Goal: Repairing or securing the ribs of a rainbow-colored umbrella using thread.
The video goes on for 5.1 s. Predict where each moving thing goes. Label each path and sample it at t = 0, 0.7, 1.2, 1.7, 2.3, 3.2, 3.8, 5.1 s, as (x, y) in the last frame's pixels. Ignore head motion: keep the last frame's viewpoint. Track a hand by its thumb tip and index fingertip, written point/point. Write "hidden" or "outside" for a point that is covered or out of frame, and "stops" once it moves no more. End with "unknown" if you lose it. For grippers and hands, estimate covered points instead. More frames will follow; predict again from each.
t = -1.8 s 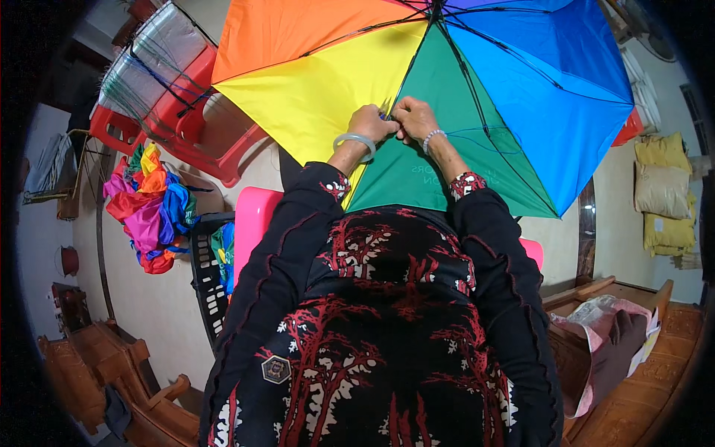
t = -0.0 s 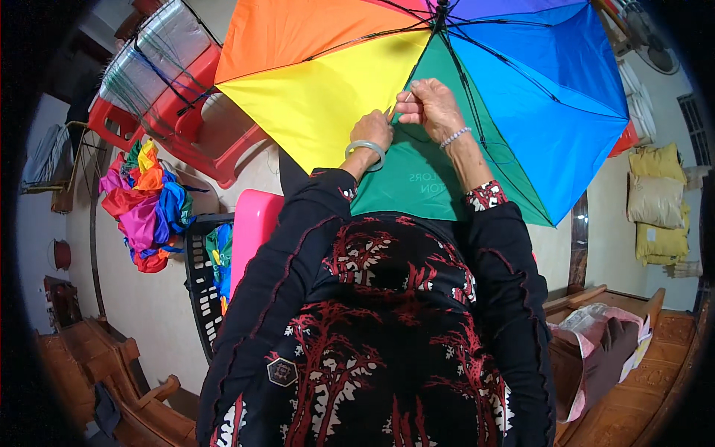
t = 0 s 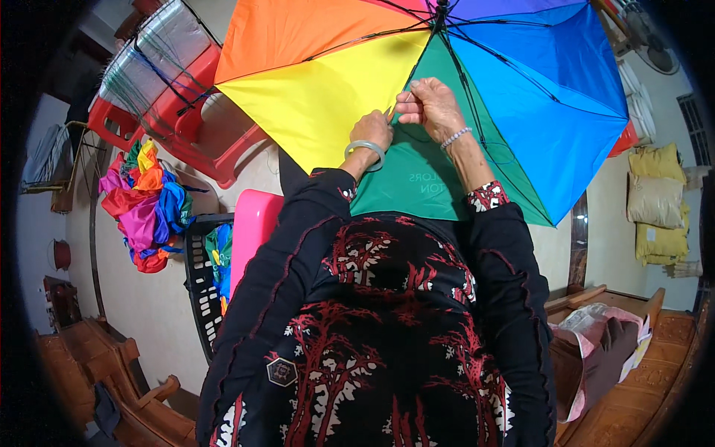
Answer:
needle with blue thread: (407, 96) (412, 118) (404, 113) (402, 112) (445, 95) (568, 96) (688, 194) (421, 101)
left hand: (388, 128)/(379, 125) (390, 113)/(382, 116) (396, 123)/(388, 125) (388, 124)/(378, 124) (388, 121)/(378, 120) (389, 124)/(379, 122) (388, 133)/(375, 129) (388, 124)/(382, 130)
right hand: (413, 84)/(413, 87) (411, 105)/(414, 107) (408, 109)/(409, 112) (409, 107)/(410, 110) (445, 90)/(444, 93) (586, 90)/(581, 91) (696, 213)/(695, 201) (423, 97)/(421, 100)

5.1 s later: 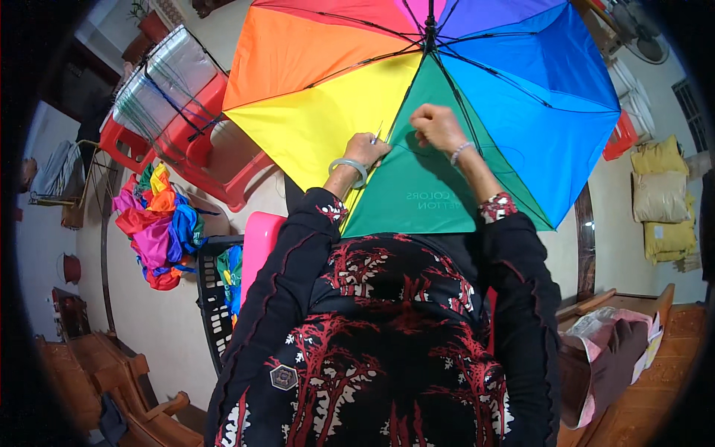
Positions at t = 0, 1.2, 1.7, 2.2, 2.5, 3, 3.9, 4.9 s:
rainbow umbrella: (427, 76) (414, 49) (409, 52) (410, 60) (412, 68) (408, 87) (407, 96) (406, 99)
small thread snips: (375, 136) (331, 81) (356, 110) (379, 140) (374, 137) (362, 133) (353, 129) (349, 127)
needle with blue thread: (411, 123) (417, 180) (486, 159) (495, 123) (478, 52) (388, 135) (376, 140) (374, 137)
left hand: (384, 147)/(378, 153) (329, 90)/(325, 92) (361, 133)/(353, 138) (374, 145)/(368, 145) (372, 146)/(365, 147) (368, 139)/(369, 149) (363, 139)/(363, 149) (361, 136)/(360, 146)
right hand: (413, 118)/(412, 122) (428, 192)/(422, 190) (494, 171)/(493, 171) (500, 127)/(501, 127) (483, 42)/(477, 41) (391, 131)/(393, 132) (381, 138)/(378, 143) (381, 136)/(382, 135)

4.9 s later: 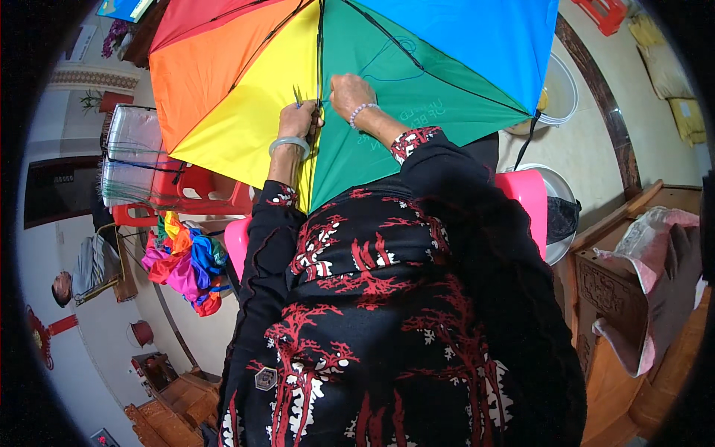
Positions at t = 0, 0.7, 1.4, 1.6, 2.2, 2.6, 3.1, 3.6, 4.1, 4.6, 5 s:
needle with blue thread: (330, 96) (325, 100) (327, 100) (328, 99) (330, 98) (329, 98) (329, 100) (336, 83) (330, 95) (328, 97) (340, 88)
right hand: (336, 91)/(337, 90) (335, 103)/(335, 101) (333, 100)/(333, 99) (333, 100)/(333, 98) (334, 96)/(335, 96) (333, 97)/(334, 97) (335, 95)/(336, 94) (339, 82)/(338, 80) (335, 95)/(335, 94) (334, 95)/(335, 94) (345, 88)/(352, 85)

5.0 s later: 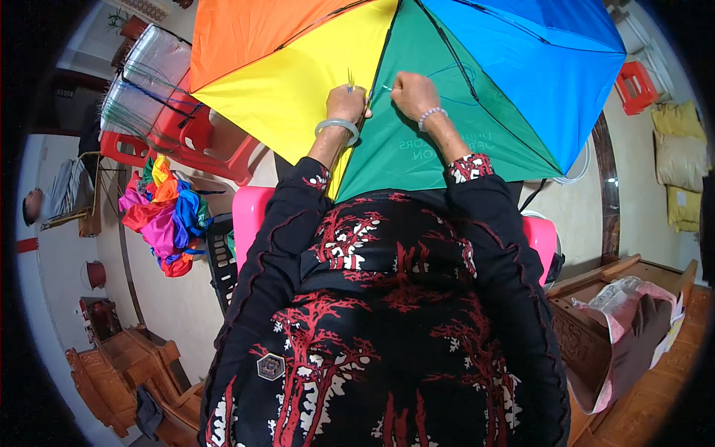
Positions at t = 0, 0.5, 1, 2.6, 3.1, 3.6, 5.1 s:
rainbow umbrella: (404, 47) (409, 40) (403, 28) (414, 32) (413, 39) (412, 32) (403, 57)
small thread snips: (351, 84) (362, 87) (355, 88) (359, 84) (369, 89) (378, 93) (358, 94)
needle with blue thread: (388, 87) (413, 60) (565, 18) hidden hidden hidden (389, 70)
left hand: (365, 89)/(366, 99) (376, 96)/(372, 103) (370, 93)/(375, 104) (369, 91)/(368, 103) (372, 98)/(367, 94) (387, 98)/(383, 94) (368, 104)/(360, 104)
right hand: (394, 89)/(400, 89) (416, 60)/(419, 60) (596, 8)/(585, 3) unknown

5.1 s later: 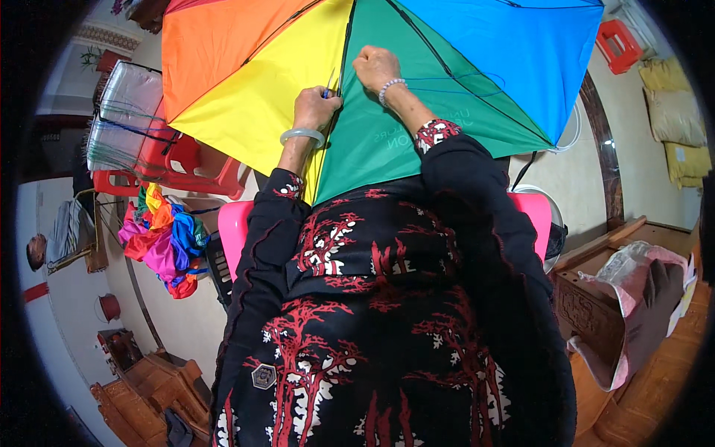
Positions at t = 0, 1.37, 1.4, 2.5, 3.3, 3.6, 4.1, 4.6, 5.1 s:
rainbow umbrella: (366, 47) (365, 44) (365, 44) (367, 44) (365, 49) (363, 49) (366, 37) (361, 23) (361, 17)
small thread snips: (327, 93) (318, 85) (317, 85) (313, 82) (310, 81) (312, 81) (325, 79) (333, 75) (338, 73)
needle with blue thread: (355, 63) (371, 44) (367, 46) (341, 67) (337, 67) (339, 66) (347, 70) (352, 72) (357, 68)
left hand: (339, 101)/(332, 102) (336, 92)/(335, 101) (333, 93)/(333, 101) (327, 90)/(329, 98) (328, 86)/(331, 97) (330, 87)/(333, 95) (341, 83)/(342, 94) (348, 79)/(348, 91) (350, 84)/(354, 98)
right hand: (358, 59)/(359, 60) (373, 52)/(370, 54) (370, 53)/(365, 55) (344, 77)/(347, 79) (339, 71)/(343, 68) (337, 67)/(344, 66) (345, 71)/(348, 71) (348, 70)/(353, 72) (356, 67)/(358, 69)

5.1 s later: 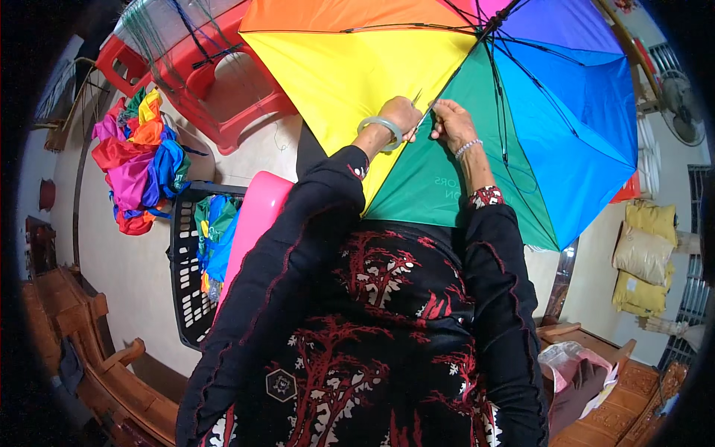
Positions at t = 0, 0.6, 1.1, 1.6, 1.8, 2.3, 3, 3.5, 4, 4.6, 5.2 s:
small thread snips: (416, 99) (411, 100) (412, 105) (420, 102) (423, 100) (422, 98) (413, 97) (421, 100) (410, 91) stops
needle with blue thread: (432, 105) (438, 113) (437, 110) (436, 108) (437, 106) (435, 104) (432, 109) (421, 125) (413, 126) stops
left hand: (419, 116)/(416, 129) (416, 116)/(417, 132) (414, 119)/(415, 131) (423, 113)/(421, 124) (426, 112)/(423, 122) (427, 113)/(420, 120) (418, 112)/(416, 125) (419, 114)/(415, 124) (415, 107)/(413, 117) (418, 106)/(421, 115) (418, 109)/(412, 116)
right hand: (433, 104)/(433, 107) (443, 111)/(445, 111) (438, 109)/(440, 110) (437, 105)/(441, 109) (438, 104)/(441, 108) (431, 103)/(433, 110) (434, 105)/(436, 111) (419, 123)/(426, 131) (409, 127)/(420, 136) (408, 127)/(423, 138) (413, 131)/(422, 137)

